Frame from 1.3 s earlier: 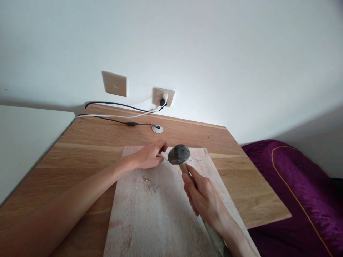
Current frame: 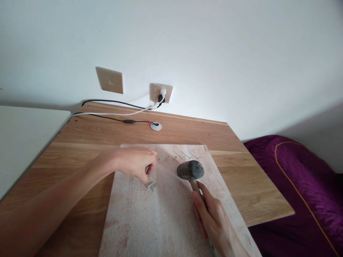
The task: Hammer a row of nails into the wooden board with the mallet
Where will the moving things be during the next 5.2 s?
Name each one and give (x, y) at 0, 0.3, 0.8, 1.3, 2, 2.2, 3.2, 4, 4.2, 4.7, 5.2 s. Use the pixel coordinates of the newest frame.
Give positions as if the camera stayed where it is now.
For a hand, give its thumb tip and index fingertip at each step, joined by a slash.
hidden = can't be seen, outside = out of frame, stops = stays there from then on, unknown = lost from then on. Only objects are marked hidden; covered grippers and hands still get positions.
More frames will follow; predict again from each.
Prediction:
rubber mallet: (195, 185) (194, 185) (195, 185) (194, 185) (193, 185) (190, 181) (174, 168) (184, 184) stops
small steel nail: (150, 178) (160, 154) (159, 155) (162, 157) (162, 156) (161, 157) (158, 155) (159, 158) stops
left hand: (144, 175)/(145, 177) (155, 156)/(156, 161) (154, 157)/(156, 162) (160, 157)/(161, 163) (157, 157)/(163, 160) (155, 158)/(164, 156) (160, 160)/(165, 151) (157, 152)/(159, 150) (154, 162)/(158, 166) (149, 190)/(154, 193) (151, 190)/(147, 192)
right hand: (192, 190)/(186, 187) (192, 190)/(186, 189) (193, 190)/(187, 186) (193, 191)/(187, 188) (191, 190)/(186, 186) (188, 185)/(183, 182) (173, 173)/(168, 172) (182, 188)/(176, 185) stops

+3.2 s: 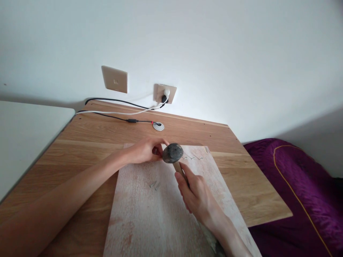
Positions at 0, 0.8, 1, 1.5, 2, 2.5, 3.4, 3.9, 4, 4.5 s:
rubber mallet: (178, 168) (187, 184) (187, 183) (187, 183) (187, 183) (187, 183) (187, 183) (187, 183) (187, 183) (187, 174)
left hand: (163, 160)/(169, 151) (161, 152)/(163, 150) (158, 162)/(162, 166) (153, 189)/(158, 192) (155, 189)/(150, 191) (156, 153)/(160, 151) (156, 156)/(154, 159) (155, 157)/(154, 160) (155, 157)/(154, 160) (153, 157)/(161, 150)
right hand: (177, 173)/(172, 172) (185, 188)/(179, 185) (185, 189)/(180, 184) (186, 190)/(182, 182) (186, 188)/(180, 182) (186, 187)/(180, 183) (186, 189)/(181, 182) (186, 189)/(181, 183) (186, 189)/(182, 182) (184, 179)/(179, 177)

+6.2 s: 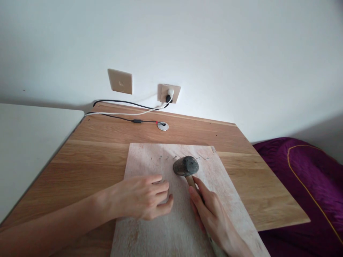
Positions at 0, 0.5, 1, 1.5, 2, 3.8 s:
rubber mallet: (190, 181) (190, 181) (190, 180) (188, 181) (167, 167) (267, 224)
small steel nail: (153, 163) (149, 152) (151, 156) (152, 157) (152, 155) (149, 155)
left hand: (166, 200)/(171, 201) (149, 152)/(150, 152) (151, 156)/(150, 159) (151, 156)/(151, 158) (148, 157)/(154, 145) (151, 154)/(150, 145)
right hand: (188, 187)/(183, 181) (189, 188)/(185, 179) (188, 187)/(184, 180) (186, 186)/(180, 181) (165, 172)/(161, 174) (249, 222)/(242, 240)

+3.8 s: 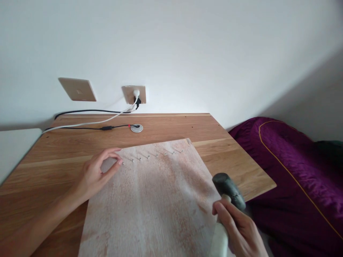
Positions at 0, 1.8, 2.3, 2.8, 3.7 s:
rubber mallet: (225, 203) (248, 163) stops
pale wooden board: (153, 198) (177, 187) (218, 174) (223, 169) (223, 169)
left hand: (120, 161)/(119, 151) (127, 151)/(120, 138) (169, 136)/(163, 129) (167, 129)/(164, 130) (171, 160)/(185, 167)

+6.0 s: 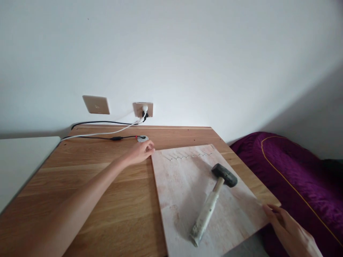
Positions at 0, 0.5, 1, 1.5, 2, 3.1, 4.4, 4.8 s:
rubber mallet: (219, 186) (219, 186) (219, 186) (181, 205) (193, 214) stops
pale wooden board: (201, 193) (162, 206) (155, 208) stops
small steel nail: (209, 153) (209, 153) (209, 153) (209, 153) (209, 153) (178, 161) stops
left hand: (155, 149)/(154, 149) (115, 153)/(114, 157) (130, 165)/(131, 163) (132, 173)/(136, 167) (132, 172)/(136, 169) (123, 171)/(125, 173) (127, 170)/(123, 173) (127, 171)/(123, 173)

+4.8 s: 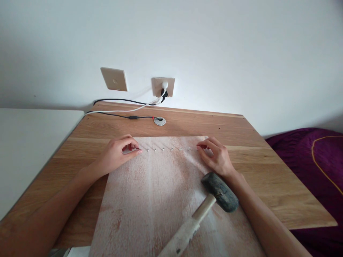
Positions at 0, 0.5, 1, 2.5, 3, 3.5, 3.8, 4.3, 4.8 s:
small steel nail: (140, 149) (139, 149) (138, 149) (149, 180) (150, 182) (149, 183) (149, 183) (150, 181) (149, 185)
small steel nail: (198, 147) (197, 147) (198, 147) (159, 171) (167, 171) (165, 169) (164, 171) (156, 185) (153, 185)
left hand: (141, 150)/(137, 151) (138, 151)/(140, 151) (138, 149)/(137, 151) (147, 176)/(150, 181) (144, 176)/(146, 182) (145, 177)/(147, 183) (142, 178)/(143, 184) (145, 176)/(146, 182) (144, 179)/(144, 184)
right hand: (199, 147)/(197, 149) (200, 147)/(196, 149) (200, 147)/(197, 149) (169, 181)/(167, 181) (172, 171)/(170, 177) (173, 170)/(166, 176) (169, 173)/(162, 175) (161, 180)/(155, 185) (157, 181)/(153, 186)

